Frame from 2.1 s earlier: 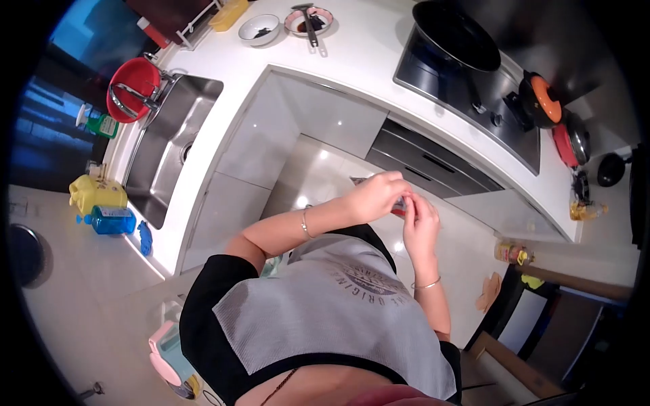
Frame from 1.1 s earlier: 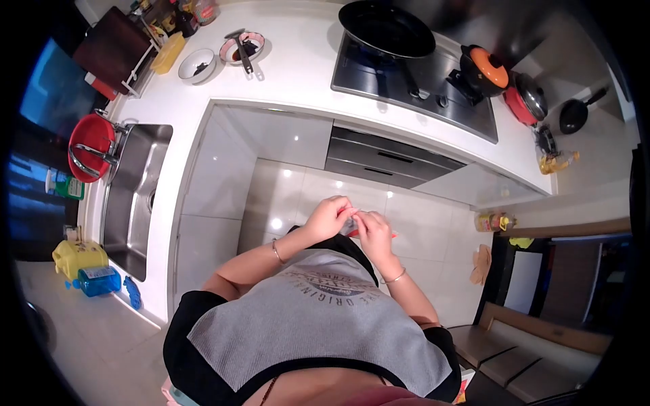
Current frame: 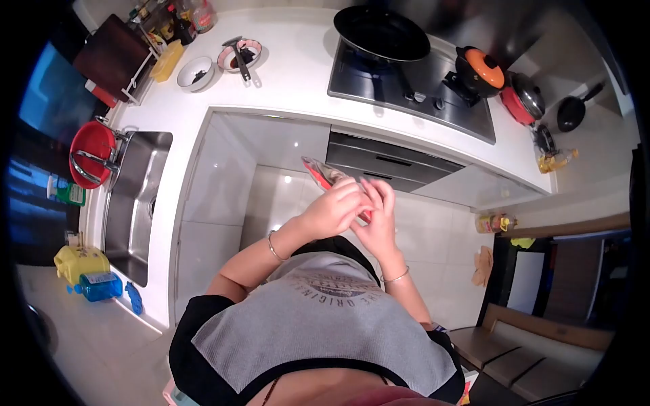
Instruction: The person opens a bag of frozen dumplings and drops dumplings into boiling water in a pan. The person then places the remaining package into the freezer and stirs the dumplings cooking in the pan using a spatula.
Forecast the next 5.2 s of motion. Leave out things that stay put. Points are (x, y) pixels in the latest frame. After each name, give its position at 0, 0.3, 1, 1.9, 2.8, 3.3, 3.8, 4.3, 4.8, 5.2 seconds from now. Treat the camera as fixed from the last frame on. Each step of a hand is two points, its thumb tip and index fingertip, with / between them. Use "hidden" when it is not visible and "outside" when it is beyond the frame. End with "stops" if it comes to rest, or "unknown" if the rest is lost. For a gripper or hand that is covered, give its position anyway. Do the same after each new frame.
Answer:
red and white dumpling bag: (333, 184) (317, 189) (310, 209) (307, 175) (331, 192) (318, 184) (299, 194) (291, 193) (302, 200) (288, 210)
left hand: (363, 208)/(366, 205) (367, 225)/(367, 220) (353, 199)/(352, 201) (262, 124)/(287, 125) (339, 151)/(344, 143) (281, 128)/(300, 134) (203, 105)/(232, 107) (171, 86)/(190, 86) (132, 102)/(149, 96) (121, 85)/(140, 78)
right hand: (354, 210)/(368, 180) (349, 216)/(345, 204) (340, 217)/(342, 218) (355, 194)/(350, 182) (324, 216)/(353, 161) (327, 198)/(331, 164) (334, 204)/(333, 181) (341, 209)/(336, 187) (351, 214)/(345, 196) (342, 221)/(335, 203)

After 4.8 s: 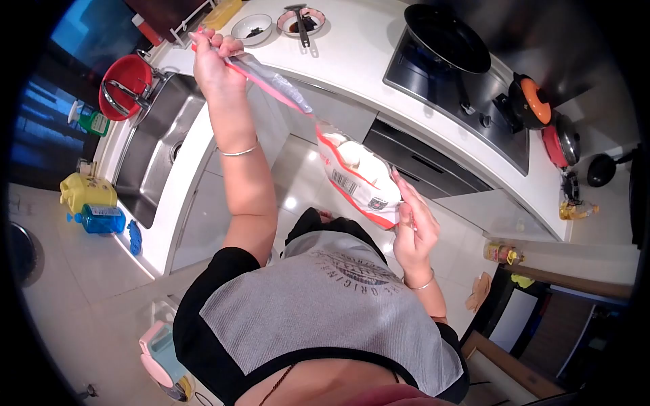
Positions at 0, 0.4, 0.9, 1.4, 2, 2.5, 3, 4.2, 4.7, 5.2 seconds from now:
red and white dumpling bag: (355, 175) (343, 180) (378, 163) (376, 174) (398, 208) (393, 191) (379, 201) (389, 210) (397, 208) (403, 215)
left hand: (190, 33)/(211, 31) (185, 11)/(208, 10) (328, 168)/(350, 99) (346, 147)/(394, 137) (371, 230)/(393, 158) (359, 237)/(375, 166) (341, 200)/(353, 165) (363, 248)/(370, 189) (370, 240)/(382, 189) (376, 241)/(392, 195)
right hand: (399, 202)/(398, 182) (389, 206)/(388, 186) (441, 196)/(436, 175) (435, 200)/(429, 179) (500, 213)/(481, 177) (492, 171)/(471, 176) (509, 202)/(490, 169) (424, 210)/(419, 187) (434, 224)/(418, 195) (437, 222)/(420, 199)

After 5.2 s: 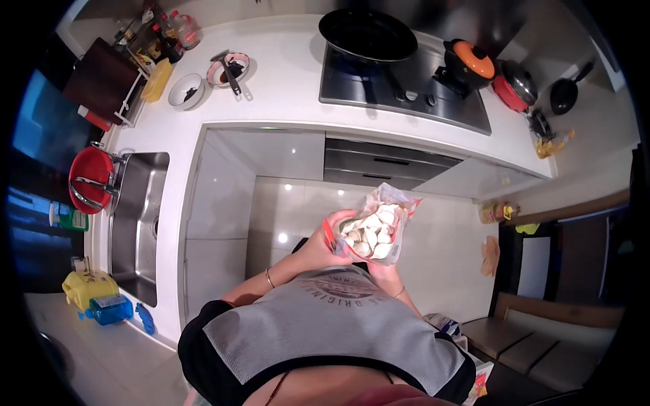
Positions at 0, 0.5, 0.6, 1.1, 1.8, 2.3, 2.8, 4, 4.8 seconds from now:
red and white dumpling bag: (372, 226) (359, 216) (355, 216) (351, 220) (356, 227) (348, 221) (328, 213) (271, 129) (252, 103)
left hand: (354, 260)/(353, 213) (350, 261)/(331, 199) (348, 263)/(326, 196) (335, 273)/(326, 203) (340, 273)/(343, 210) (331, 278)/(343, 215) (308, 255)/(309, 244) (275, 148)/(279, 137) (250, 123)/(259, 108)
right hand: (407, 221)/(384, 205) (400, 203)/(368, 191) (395, 198)/(361, 187) (385, 198)/(350, 191) (390, 194)/(355, 192) (380, 190)/(350, 186) (361, 195)/(343, 189) (391, 182)/(378, 180) (388, 181)/(388, 178)

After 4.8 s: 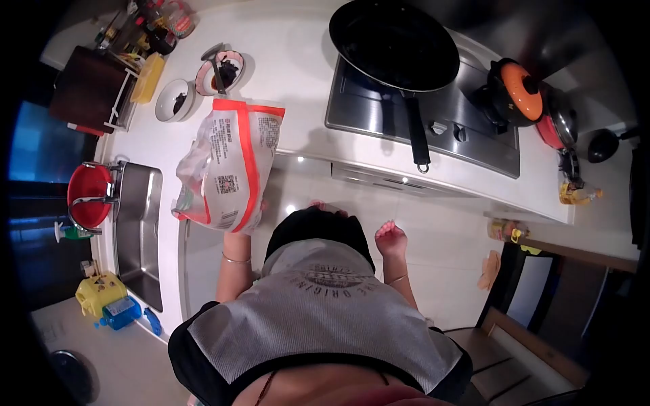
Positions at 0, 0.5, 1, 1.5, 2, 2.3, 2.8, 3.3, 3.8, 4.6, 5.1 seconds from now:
red and white dumpling bag: (230, 165) (238, 148) (279, 141) (266, 145) (269, 126) (273, 95) (295, 43) (312, 32) (323, 31) (327, 32) (339, 32)
left hand: (228, 196)/(239, 170) (222, 170)/(243, 154) (241, 166)/(249, 133) (248, 192)/(250, 154) (259, 189)/(257, 145) (265, 145)/(263, 111) (294, 72)/(293, 43) (306, 54)/(306, 28) (313, 51)/(316, 28) (321, 45)/(323, 21) (329, 43)/(339, 22)
right hand: (393, 225)/(392, 223) (374, 221)/(373, 222) (353, 175)/(347, 168) (327, 199)/(324, 196) (333, 210)/(329, 206) (339, 213)/(335, 208) (351, 191)/(349, 180) (324, 47)/(341, 40) (333, 49)/(336, 50) (368, 153)/(369, 134) (396, 293)/(400, 279)

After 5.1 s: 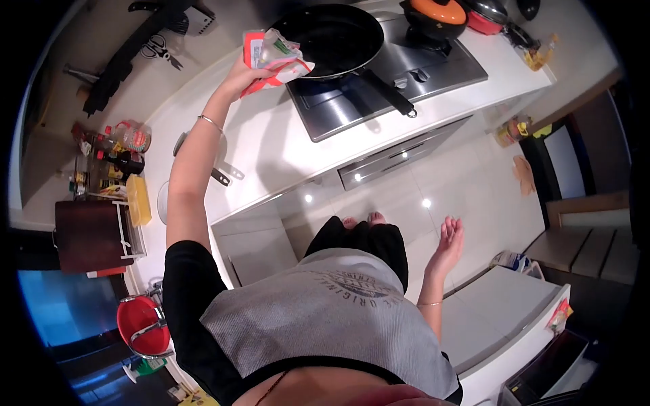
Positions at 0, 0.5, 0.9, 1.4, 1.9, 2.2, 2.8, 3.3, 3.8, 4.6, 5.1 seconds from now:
red and white dumpling bag: (274, 59) (278, 50) (291, 38) (324, 27) (289, 29) (243, 186) (328, 363) (352, 340) (350, 331) (346, 352) hidden
left hand: (273, 71)/(268, 51) (278, 59)/(272, 35) (281, 44)/(284, 18) (308, 35)/(326, 10) (267, 17)/outside (252, 210)/(240, 197) (342, 359)/(328, 356) (356, 336)/(359, 344) (347, 326)/(344, 333) (374, 310)/(372, 308) (437, 247)/(436, 243)
right hand: (463, 230)/(458, 219) (468, 266)/(464, 254) (476, 271)/(471, 259) (482, 277)/(476, 266) (484, 269)/(477, 259) (438, 238)/(426, 228) (354, 314)/(352, 312) (346, 290)/(350, 291) (333, 258)/(336, 257) (432, 254)/(423, 254) (528, 284)/(525, 279)

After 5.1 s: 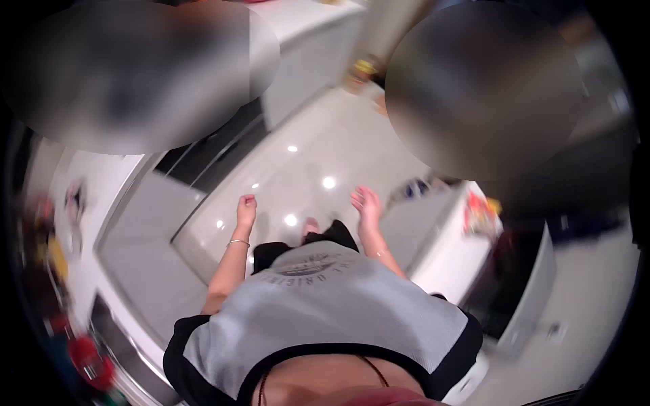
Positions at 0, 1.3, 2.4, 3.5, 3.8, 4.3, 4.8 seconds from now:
red and white dumpling bag: (480, 215) (486, 209) (130, 317) (97, 219) (80, 221) (68, 237) (78, 219)
left hand: (253, 199)/(253, 196) (279, 204)/(280, 201) (121, 307)/(120, 303) (94, 219)/(91, 217) (77, 221)/(75, 215) (67, 211)/(65, 208) (71, 200)/(75, 196)
right hand: (366, 189)/(361, 187) (481, 208)/(486, 204) (124, 298)/(119, 292) (95, 211)/(95, 209) (81, 214)/(79, 208) (78, 214)/(82, 215) (78, 204)/(82, 203)

